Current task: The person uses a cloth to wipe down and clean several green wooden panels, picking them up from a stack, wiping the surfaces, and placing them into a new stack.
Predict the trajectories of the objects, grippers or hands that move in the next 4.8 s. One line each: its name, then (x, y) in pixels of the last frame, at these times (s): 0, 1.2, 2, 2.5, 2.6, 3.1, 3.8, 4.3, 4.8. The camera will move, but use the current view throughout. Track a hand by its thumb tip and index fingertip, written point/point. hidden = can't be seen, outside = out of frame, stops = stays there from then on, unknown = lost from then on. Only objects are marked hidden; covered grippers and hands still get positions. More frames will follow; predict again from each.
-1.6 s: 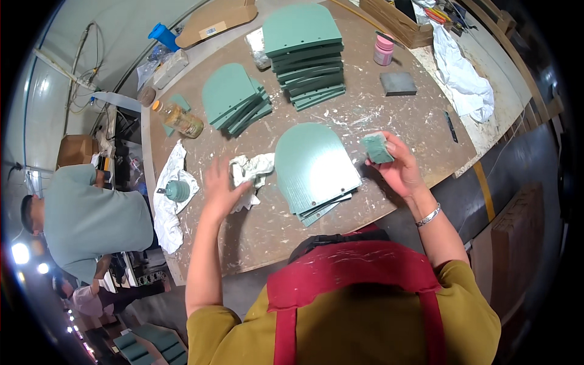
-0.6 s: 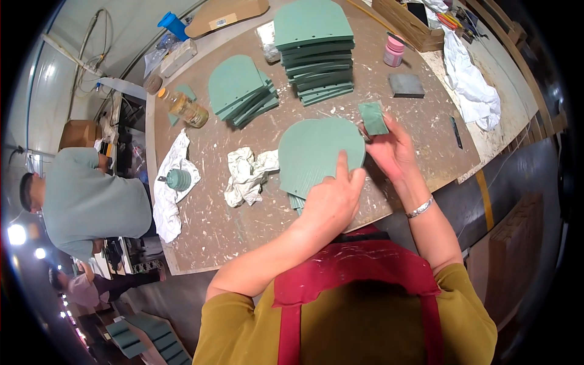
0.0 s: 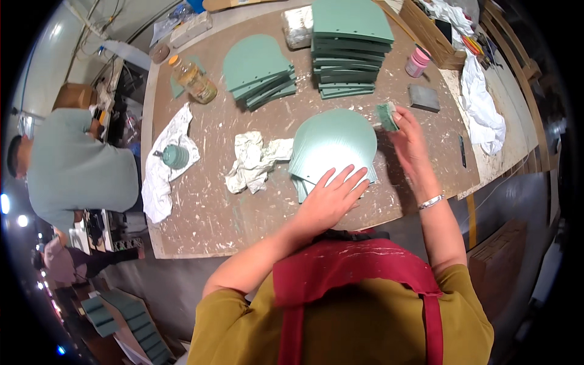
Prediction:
small green-gray sanding pad: (388, 117) (289, 164) (337, 103) (374, 118) (373, 114) (388, 130) (380, 134) (377, 164) (347, 209)
left hand: (352, 208)/(364, 179) (365, 191)/(356, 153) (358, 205)/(361, 171) (355, 206)/(362, 171) (353, 205)/(360, 172) (347, 195)/(353, 165) (341, 170)/(346, 140) (346, 156)/(357, 129) (352, 155)/(358, 125)
right hand: (396, 115)/(388, 107) (299, 170)/(298, 165) (338, 106)/(337, 96) (376, 120)/(380, 113) (377, 117)/(379, 109) (391, 138)/(391, 125) (383, 149)/(383, 129) (381, 176)/(382, 156) (345, 217)/(354, 197)

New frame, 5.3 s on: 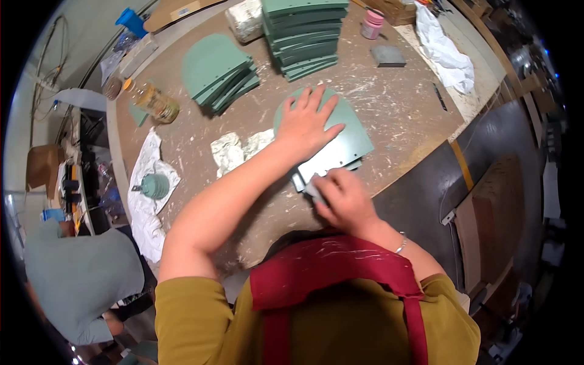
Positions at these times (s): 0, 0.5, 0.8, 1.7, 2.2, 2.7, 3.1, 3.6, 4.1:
small green-gray sanding pad: (315, 190) (392, 143) (380, 143) (362, 118) (346, 102) (289, 172) (285, 180) (284, 179) (378, 59)
crumpled white wiping cloth: (235, 151) (235, 151) (235, 151) (241, 160) (318, 186) (306, 109) (317, 97) (343, 92) (349, 125)
left hand: (339, 128)/(334, 97) (334, 127)/(329, 97) (333, 127)/(329, 97) (246, 179)/(238, 157) (292, 197)/(307, 176) (290, 114)/(290, 93) (308, 96)/(308, 86) (345, 92)/(336, 86) (359, 136)/(349, 102)
right hand: (321, 201)/(318, 178) (392, 153)/(394, 133) (387, 153)/(381, 134) (369, 129)/(361, 108) (357, 102)/(348, 93) (297, 178)/(286, 163) (290, 187)/(280, 169) (289, 188)/(280, 171) (392, 59)/(375, 48)

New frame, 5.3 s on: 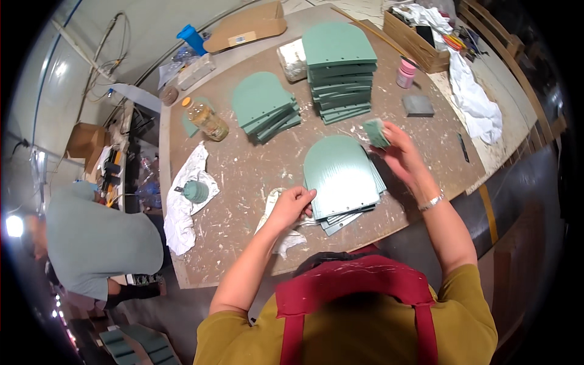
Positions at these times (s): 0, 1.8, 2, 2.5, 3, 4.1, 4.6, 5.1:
green arched wooden panel: (340, 176) (246, 95) stops
small green-gray sanding pad: (376, 133) (308, 124) (305, 124) (299, 112) (292, 121) (291, 123) (288, 116) (286, 120)
left hand: (314, 193)/(312, 203) (283, 119)/(267, 89) (281, 119)/(278, 98) (269, 133)/(275, 113) stops
right hand: (385, 132)/(376, 124) (315, 127)/(312, 114) (310, 129)/(305, 114) (307, 119)/(300, 105) (302, 126)/(293, 115) (300, 130)/(291, 119) (296, 123)/(289, 111) (295, 126)/(288, 114)

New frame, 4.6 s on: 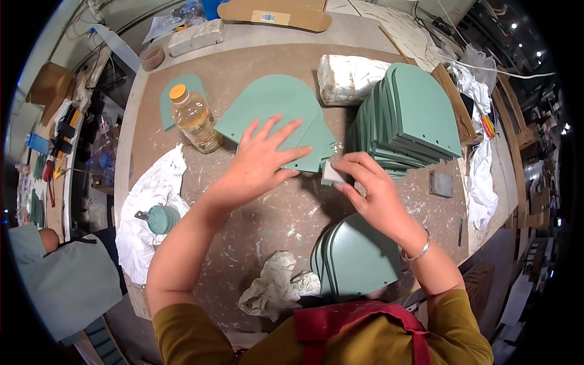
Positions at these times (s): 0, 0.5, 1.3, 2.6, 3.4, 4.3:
green arched wooden panel: (269, 119) (271, 118) (275, 120) (278, 106) stops
green arched wooden panel: (366, 255) (366, 255) (366, 255) (356, 249) (354, 251) (360, 253)
small green-gray sanding pad: (332, 174) (327, 176) (372, 219) (332, 298) (333, 294) (331, 227)
left hand: (291, 173)/(308, 150) (292, 174)/(307, 151) (269, 166)/(271, 124) (392, 275)/(393, 254) (392, 282)/(394, 257) (397, 268)/(397, 246)
right hand: (340, 188)/(337, 168) (336, 189)/(333, 169) (376, 231)/(376, 212) (345, 285)/(330, 295) (342, 285)/(331, 295) (341, 223)/(328, 219)

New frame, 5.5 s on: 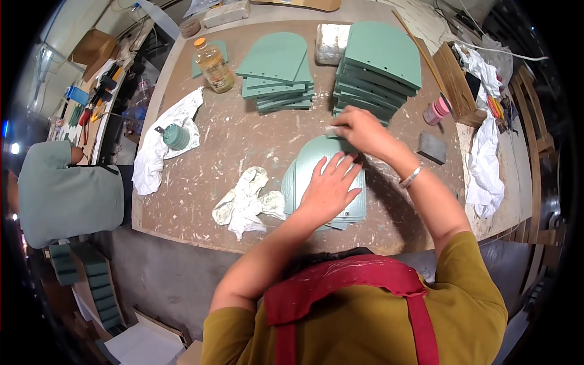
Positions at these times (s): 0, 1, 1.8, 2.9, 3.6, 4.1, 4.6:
small green-gray sanding pad: (332, 131) (368, 188) (368, 234) (381, 222) (364, 188) (369, 149) (363, 159)
left hand: (357, 190)/(358, 164) (340, 176)/(343, 170) (339, 169)/(345, 154) (343, 170)/(351, 151) (336, 173)/(342, 153) (337, 175)/(342, 155) unknown
right hand: (338, 130)/(335, 125) (374, 196)/(373, 186) (369, 244)/(375, 227) (377, 226)/(387, 212) (368, 198)/(365, 184) (374, 157)/(370, 144) (367, 166)/(366, 153)

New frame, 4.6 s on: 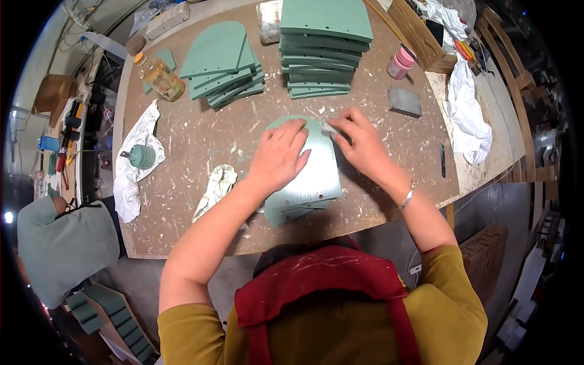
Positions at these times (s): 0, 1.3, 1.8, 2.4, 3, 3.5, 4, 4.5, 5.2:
small green-gray sanding pad: (329, 130) (338, 133) (346, 114) (307, 102) (257, 144) (252, 145) (304, 108) (330, 110) (316, 155)
crumpled white wiping cloth: (218, 187) (218, 187) (218, 187) (218, 187) (218, 187) (218, 187) (218, 187) (218, 187) (279, 181)
right hand: (336, 137)/(332, 123) (339, 135)/(341, 122) (343, 119)/(346, 106) (310, 107)/(310, 97) (265, 143)/(261, 137) (261, 144)/(262, 141) (302, 112)/(300, 102) (334, 111)/(334, 100) (329, 154)/(320, 143)

